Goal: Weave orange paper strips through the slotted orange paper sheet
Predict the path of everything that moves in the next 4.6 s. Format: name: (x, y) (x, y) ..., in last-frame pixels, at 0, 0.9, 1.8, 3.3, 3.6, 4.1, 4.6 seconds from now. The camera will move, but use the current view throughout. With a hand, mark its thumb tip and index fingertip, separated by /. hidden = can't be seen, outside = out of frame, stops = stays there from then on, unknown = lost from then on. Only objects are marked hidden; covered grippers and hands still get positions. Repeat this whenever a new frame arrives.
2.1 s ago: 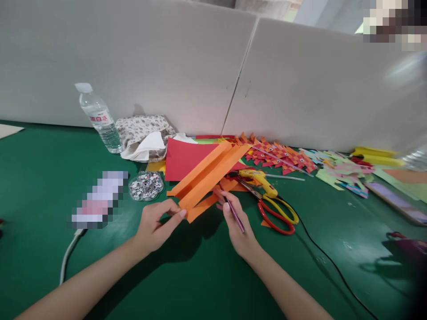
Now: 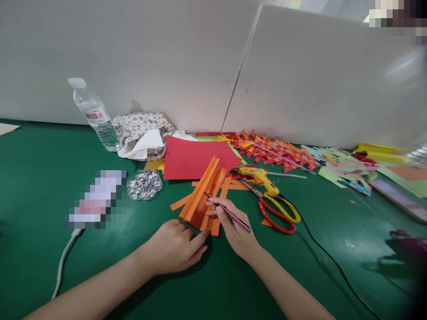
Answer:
purple tweezers: (229, 213) (229, 208) (239, 203) (232, 200) (228, 201) stops
right hand: (219, 208)/(210, 202) (222, 204)/(221, 215) (229, 197)/(233, 204) (225, 201)/(226, 209) (219, 206)/(221, 213) (219, 207)/(220, 214) (219, 204)/(220, 210)

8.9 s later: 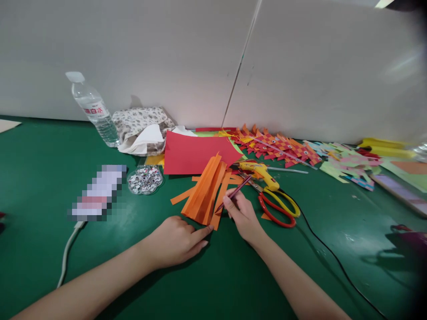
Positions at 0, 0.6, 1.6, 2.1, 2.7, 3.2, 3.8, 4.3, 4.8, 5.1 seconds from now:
purple tweezers: (233, 194) (230, 196) (228, 199) (227, 198) (231, 196) (230, 198) (235, 196) (226, 198) (224, 200) (223, 201)
right hand: (223, 196)/(224, 202) (221, 199)/(222, 205) (221, 202)/(220, 211) (220, 201)/(220, 210) (223, 199)/(222, 205) (222, 200)/(221, 208) (224, 198)/(224, 204) (217, 200)/(218, 206) (216, 202)/(217, 208) (214, 203)/(215, 209)

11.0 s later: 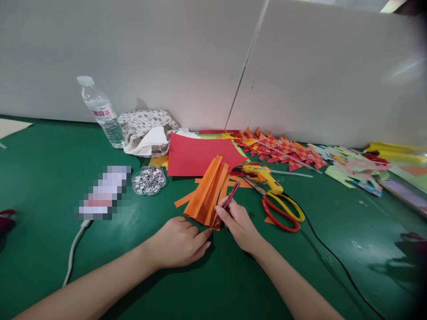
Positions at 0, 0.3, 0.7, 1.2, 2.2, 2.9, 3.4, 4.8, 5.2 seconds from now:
purple tweezers: (227, 203) (229, 200) (241, 201) (230, 204) (229, 204) (229, 204) (232, 203) (229, 205) (228, 205)
right hand: (218, 205)/(220, 212) (220, 203)/(220, 209) (230, 202)/(229, 207) (221, 205)/(221, 212) (220, 206)/(221, 213) (220, 206)/(221, 213) (222, 205)/(222, 211) (220, 206)/(221, 213) (218, 207)/(220, 214)

